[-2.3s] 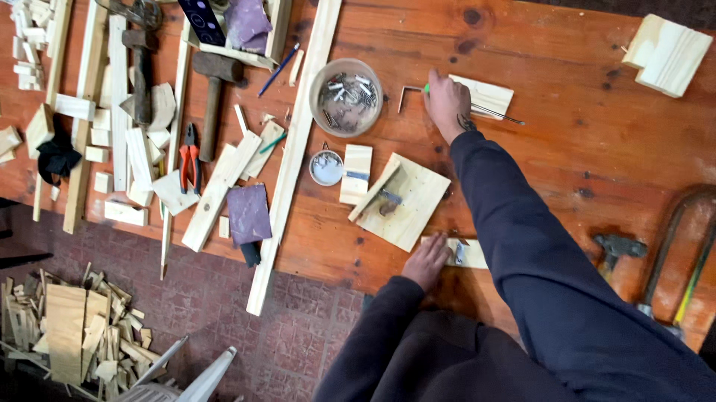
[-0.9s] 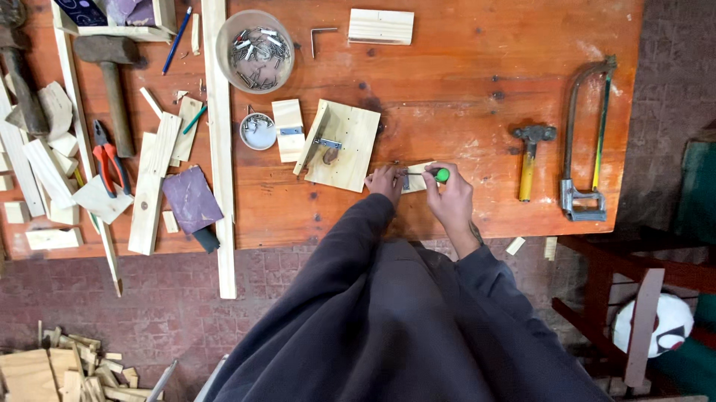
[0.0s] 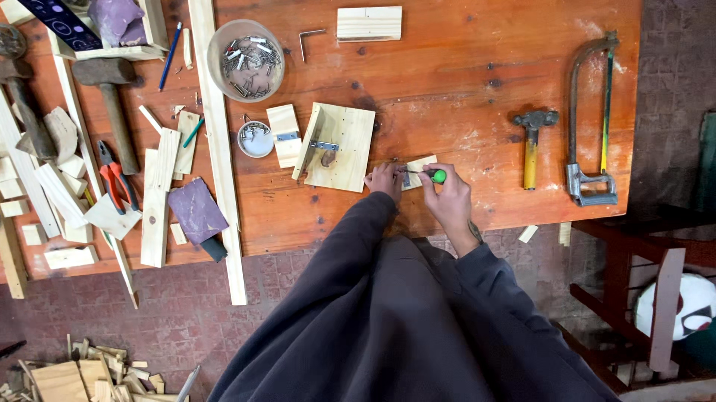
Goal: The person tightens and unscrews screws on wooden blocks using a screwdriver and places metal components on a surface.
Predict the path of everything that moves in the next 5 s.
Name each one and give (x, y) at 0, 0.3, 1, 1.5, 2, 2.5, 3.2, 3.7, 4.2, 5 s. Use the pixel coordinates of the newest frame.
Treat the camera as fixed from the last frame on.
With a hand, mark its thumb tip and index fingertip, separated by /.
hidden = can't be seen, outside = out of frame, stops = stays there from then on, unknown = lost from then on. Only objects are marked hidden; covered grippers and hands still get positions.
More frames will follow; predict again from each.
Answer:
right hand: (420, 173)/(430, 171) (421, 174)/(430, 172) (419, 172)/(430, 178) (427, 183)/(428, 189) (416, 181)/(425, 171) (432, 177)/(430, 179) (425, 185)/(444, 187) (417, 180)/(426, 169) (424, 183)/(422, 181) (421, 189)/(423, 171)

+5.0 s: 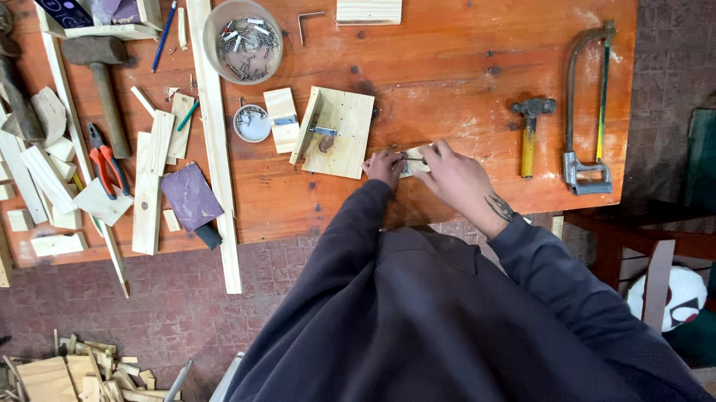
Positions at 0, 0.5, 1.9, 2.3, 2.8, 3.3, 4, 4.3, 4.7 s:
green-handled screwdriver: (420, 160) (429, 161) (439, 166) (437, 168) (439, 170) (435, 171) (427, 169) (420, 170) (418, 171)
left hand: (403, 163)/(402, 159) (403, 162)/(403, 158) (398, 180)/(402, 169) (406, 172)/(406, 164) stops
right hand: (421, 173)/(423, 155) (436, 172)/(434, 156) (435, 168)/(447, 163) (433, 170)/(444, 165) (433, 173)/(443, 167) (429, 174)/(438, 167) (440, 165)/(452, 191) (427, 177)/(433, 185) (427, 181)/(429, 186)

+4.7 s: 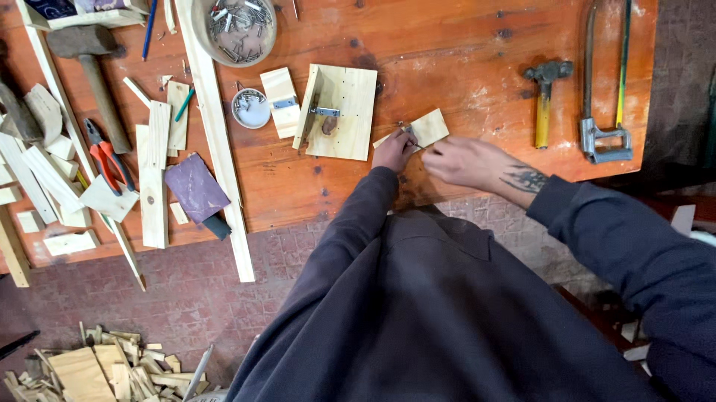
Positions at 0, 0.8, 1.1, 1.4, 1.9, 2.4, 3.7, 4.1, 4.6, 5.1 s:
green-handled screwdriver: (425, 151) (434, 156) (444, 149) (454, 139) (439, 144) (439, 154) (441, 130) (469, 131) (463, 133) (533, 141)
right hand: (435, 161)/(438, 166) (439, 160)/(454, 165) (439, 157)/(434, 159) (427, 158)/(433, 157) (444, 152)/(443, 153) (448, 149)/(454, 171) (428, 160)/(434, 152) (430, 160)/(440, 140) (438, 161)/(432, 144) (463, 158)/(457, 151)

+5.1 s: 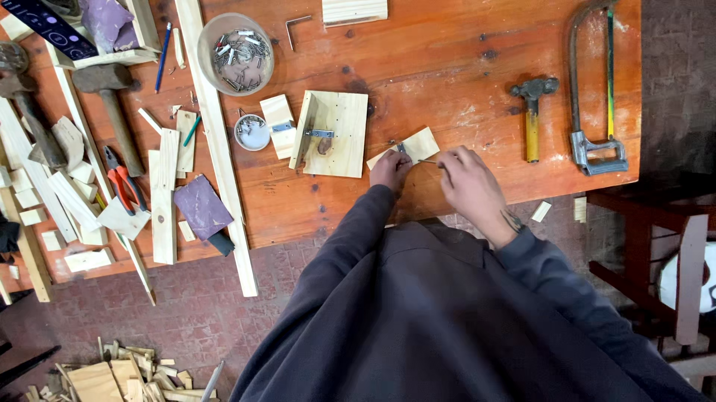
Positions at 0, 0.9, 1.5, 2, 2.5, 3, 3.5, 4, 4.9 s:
green-handled screwdriver: (435, 163) (476, 114) (420, 96) stops
small flat wooden block: (409, 150) (405, 154) (405, 154) (405, 154) (405, 154) (406, 159) outside (344, 0) outside
metal angle bracket: (402, 150) (412, 150) (393, 131) (297, 19) (286, 16) stops
left hand: (411, 164)/(408, 162) (249, 129)/(233, 125) (316, 194)/(311, 187) (323, 222)/(319, 216) (332, 216)/(326, 213) (346, 201)/(342, 189) (353, 203)/(344, 196) (333, 160)/(323, 152) (301, 139)/(268, 132)
right hand: (446, 173)/(440, 167) (476, 153)/(481, 154) (394, 117)/(396, 119) (309, 13)/(313, 13) (331, 61)/(339, 58) (419, 168)/(411, 145) (374, 8)/outside (363, 19)/outside (427, 162)/(431, 150)

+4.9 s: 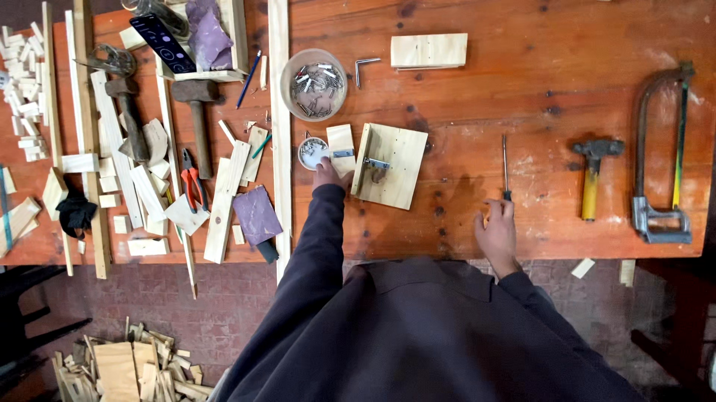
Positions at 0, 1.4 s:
green-handled screwdriver: (506, 175) (540, 196)
small wooden block with attached bracket: (341, 152) (434, 195)
left hand: (355, 172)/(326, 162) (423, 223)/(411, 197)
right hand: (479, 215)/(484, 204) (518, 204)/(526, 201)

